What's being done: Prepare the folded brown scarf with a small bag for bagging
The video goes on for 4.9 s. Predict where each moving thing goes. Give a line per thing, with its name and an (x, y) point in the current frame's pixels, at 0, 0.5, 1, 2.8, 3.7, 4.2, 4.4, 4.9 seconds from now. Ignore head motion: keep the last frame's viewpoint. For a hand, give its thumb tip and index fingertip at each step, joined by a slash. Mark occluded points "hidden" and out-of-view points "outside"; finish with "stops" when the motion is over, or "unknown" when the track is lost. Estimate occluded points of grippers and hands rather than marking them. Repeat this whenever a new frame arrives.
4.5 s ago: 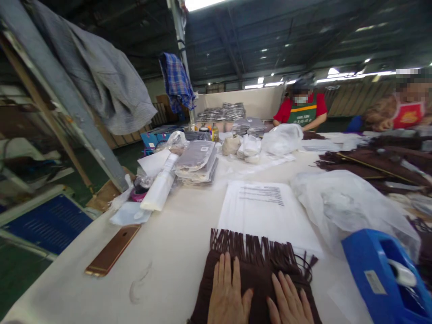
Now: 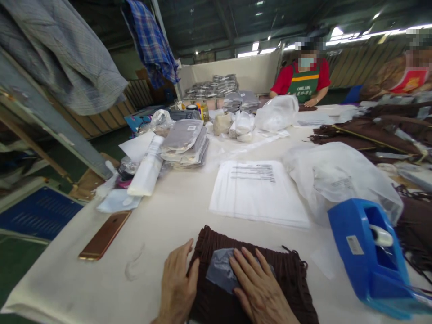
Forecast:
brown fringed scarf: (250, 283) (246, 289) (250, 288) (248, 272) (245, 274) stops
small translucent plastic bag: (233, 270) (233, 271) (233, 273) (248, 267) (245, 269) (244, 273) (244, 275) (243, 279)
brown paper tag: hidden hidden hidden hidden hidden hidden (117, 317) (171, 291)
right hand: (241, 284)/(229, 260) (239, 285)/(230, 262) (238, 285)/(230, 262) (241, 289)/(233, 273) (254, 291)/(241, 275) unknown

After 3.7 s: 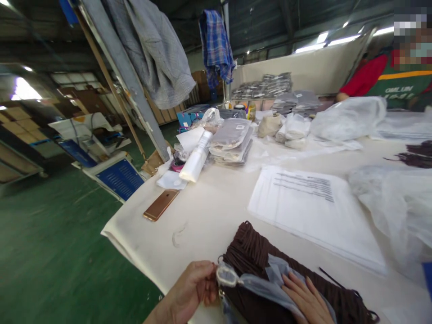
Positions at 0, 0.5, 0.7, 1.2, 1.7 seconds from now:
small translucent plastic bag: (287, 283) (286, 287) (286, 289) (286, 293) (276, 290)
brown paper tag: hidden hidden (168, 269) (211, 269) (262, 269)
left hand: (219, 265)/(220, 280) (213, 303)/(220, 286) (184, 278)/(189, 286) (253, 298)/(265, 295) (251, 268)/(252, 272)

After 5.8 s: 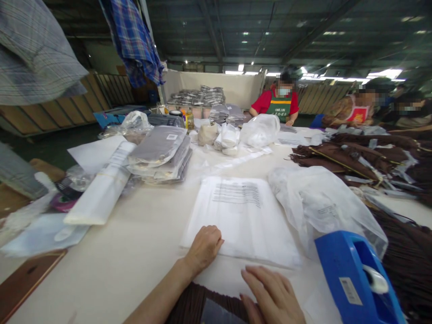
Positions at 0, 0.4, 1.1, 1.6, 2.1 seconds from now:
left hand: (219, 240)/(218, 245) (218, 238)/(217, 244) (235, 242)/(235, 245) (170, 232)/(177, 235) unknown

